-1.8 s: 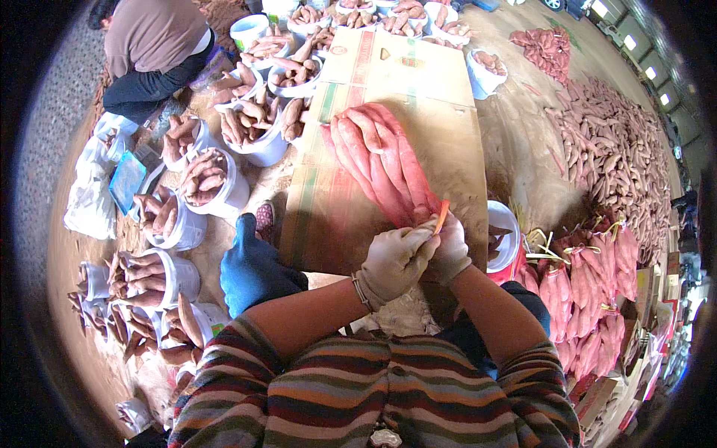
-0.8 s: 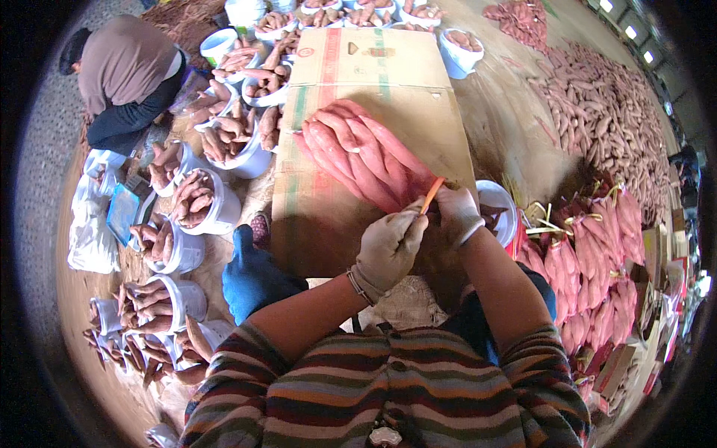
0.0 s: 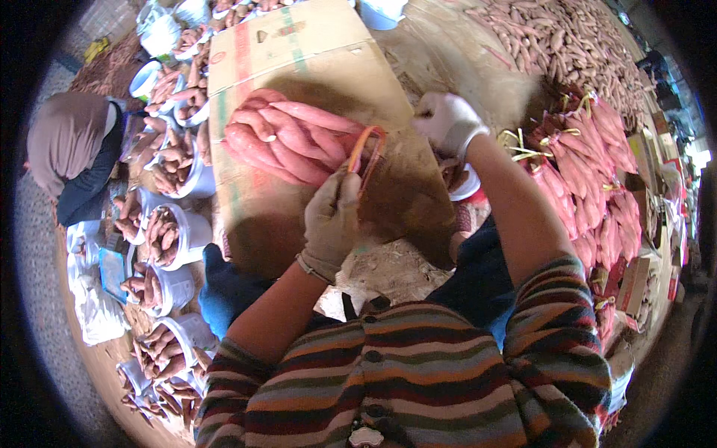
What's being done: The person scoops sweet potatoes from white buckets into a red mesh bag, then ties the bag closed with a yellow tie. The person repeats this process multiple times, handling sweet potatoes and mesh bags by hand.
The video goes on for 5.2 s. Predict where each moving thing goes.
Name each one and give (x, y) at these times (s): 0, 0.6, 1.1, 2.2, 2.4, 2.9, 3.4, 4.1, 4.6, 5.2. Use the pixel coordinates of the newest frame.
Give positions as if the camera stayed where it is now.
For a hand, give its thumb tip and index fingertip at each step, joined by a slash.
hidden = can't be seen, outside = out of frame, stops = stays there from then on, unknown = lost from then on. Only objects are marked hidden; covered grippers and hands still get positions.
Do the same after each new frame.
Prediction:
red mesh bag of sweet potatoes: (298, 140) (309, 135) (295, 138) (280, 140) (278, 142) (280, 140) (292, 137) stops
slender sweet potato: hidden (443, 155) (480, 117) (408, 77) (439, 168) (403, 148) (377, 134) (343, 137) (345, 136) (346, 129)
left hand: (353, 180)/(359, 168) (347, 180)/(359, 178) (351, 181)/(357, 168) (355, 168)/(363, 159) (353, 163)/(359, 152) (373, 177)/(368, 160) (383, 179)/(381, 161) (338, 180)/(330, 165) (332, 186)/(336, 185) (366, 182)/(363, 182)
right hand: (417, 124)/(427, 116) (455, 154)/(456, 151) (514, 101)/(502, 106) (402, 117)/(398, 116) (452, 194)/(442, 180) (373, 167)/(366, 157) (381, 136)/(390, 112) (362, 137)/(375, 130) (376, 140)/(391, 132) (379, 140)/(388, 134)

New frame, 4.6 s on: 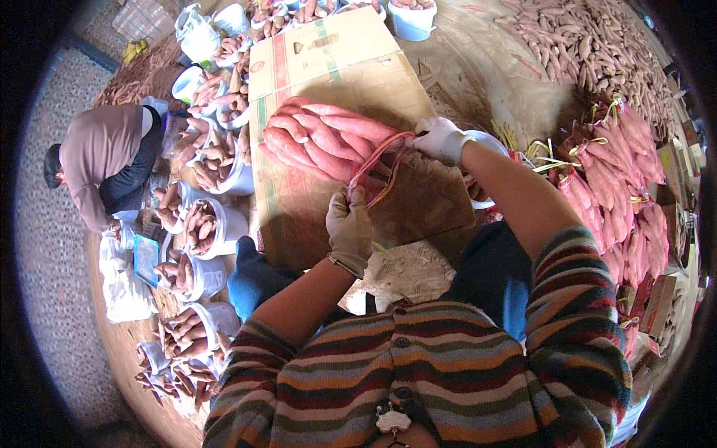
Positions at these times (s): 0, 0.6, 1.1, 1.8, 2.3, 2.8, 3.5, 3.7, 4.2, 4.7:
red mesh bag of sweet potatoes: (329, 141) (329, 141) (328, 143) (335, 142) (341, 141) (350, 138) (334, 140) (330, 141) (317, 144) (314, 144)
knobby long sweet potato: hidden hidden hidden hidden hidden (460, 160) (515, 126) (519, 122) (431, 167) (389, 142)
left hand: (360, 187)/(364, 187) (391, 184)/(389, 185) (391, 188)/(382, 166) (391, 193)/(387, 173) (386, 186)/(385, 169) (380, 192)/(383, 170) (382, 184)/(385, 174) (387, 180)/(387, 165) (395, 179)/(395, 164) (387, 180)/(387, 165)
right hand: (404, 147)/(419, 139) (406, 147)/(416, 142) (408, 147)/(406, 129) (414, 145)/(413, 132) (479, 143)/(480, 137) (466, 178)/(464, 174) (521, 139)/(515, 134) (555, 127)/(541, 126) (431, 159)/(420, 160) (398, 156)/(385, 161)

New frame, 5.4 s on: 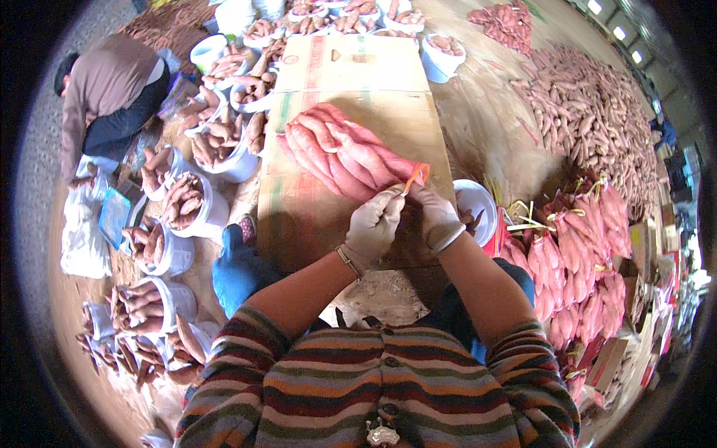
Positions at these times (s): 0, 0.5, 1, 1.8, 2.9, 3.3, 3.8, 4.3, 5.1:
red mesh bag of sweet potatoes: (347, 153) (364, 158) (363, 154) (348, 156) (333, 157) (334, 161) (339, 163) (340, 161) (368, 162)
long tapered sweet potato: hidden hidden hidden (488, 173) (450, 181) (436, 202) (394, 179) hidden hidden
left hand: (399, 200)/(402, 190) (392, 205)/(395, 192) (393, 210)/(397, 194) (393, 201)/(395, 201) (380, 187)/(384, 181) (396, 198)/(400, 190) (408, 213)/(407, 204) (395, 211)/(399, 203) (382, 211)/(389, 198)
right hand: (414, 182)/(405, 183) (466, 204)/(474, 204) (439, 198)/(442, 200) (525, 187)/(518, 190) (504, 202)/(498, 204) (470, 206)/(464, 208) (406, 210)/(399, 208) (409, 205)/(410, 200) (450, 229)/(443, 218)

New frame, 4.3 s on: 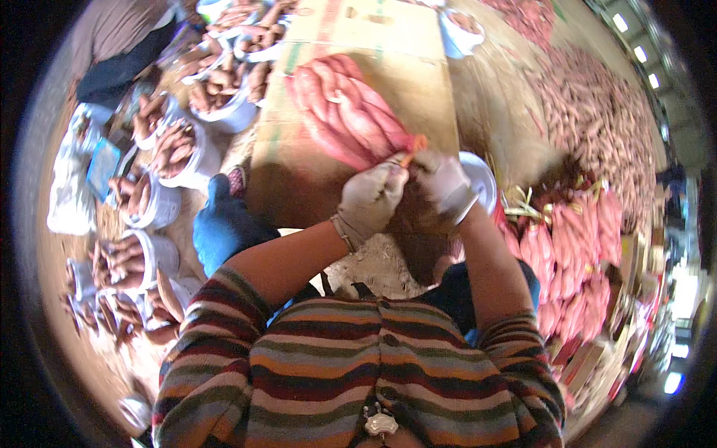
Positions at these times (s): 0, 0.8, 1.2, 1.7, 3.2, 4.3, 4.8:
red mesh bag of sweet potatoes: (348, 112) (379, 116) (376, 116) (352, 112) (348, 111) (363, 111) (362, 113)
long sweet potato: hidden (448, 175) (480, 166) (505, 187) hidden hidden hidden
left hand: (402, 171)/(406, 164) (387, 169)/(395, 158) (389, 167)/(396, 154) (397, 168)/(403, 164) (387, 168)/(390, 161) (382, 171)/(385, 162) (384, 164)/(393, 154)
right hand: (413, 169)/(414, 164) (447, 202)/(442, 191) (498, 159)/(499, 160) (549, 205)/(541, 192) (441, 162)/(436, 152) (437, 179)/(434, 175) (479, 178)/(481, 170)

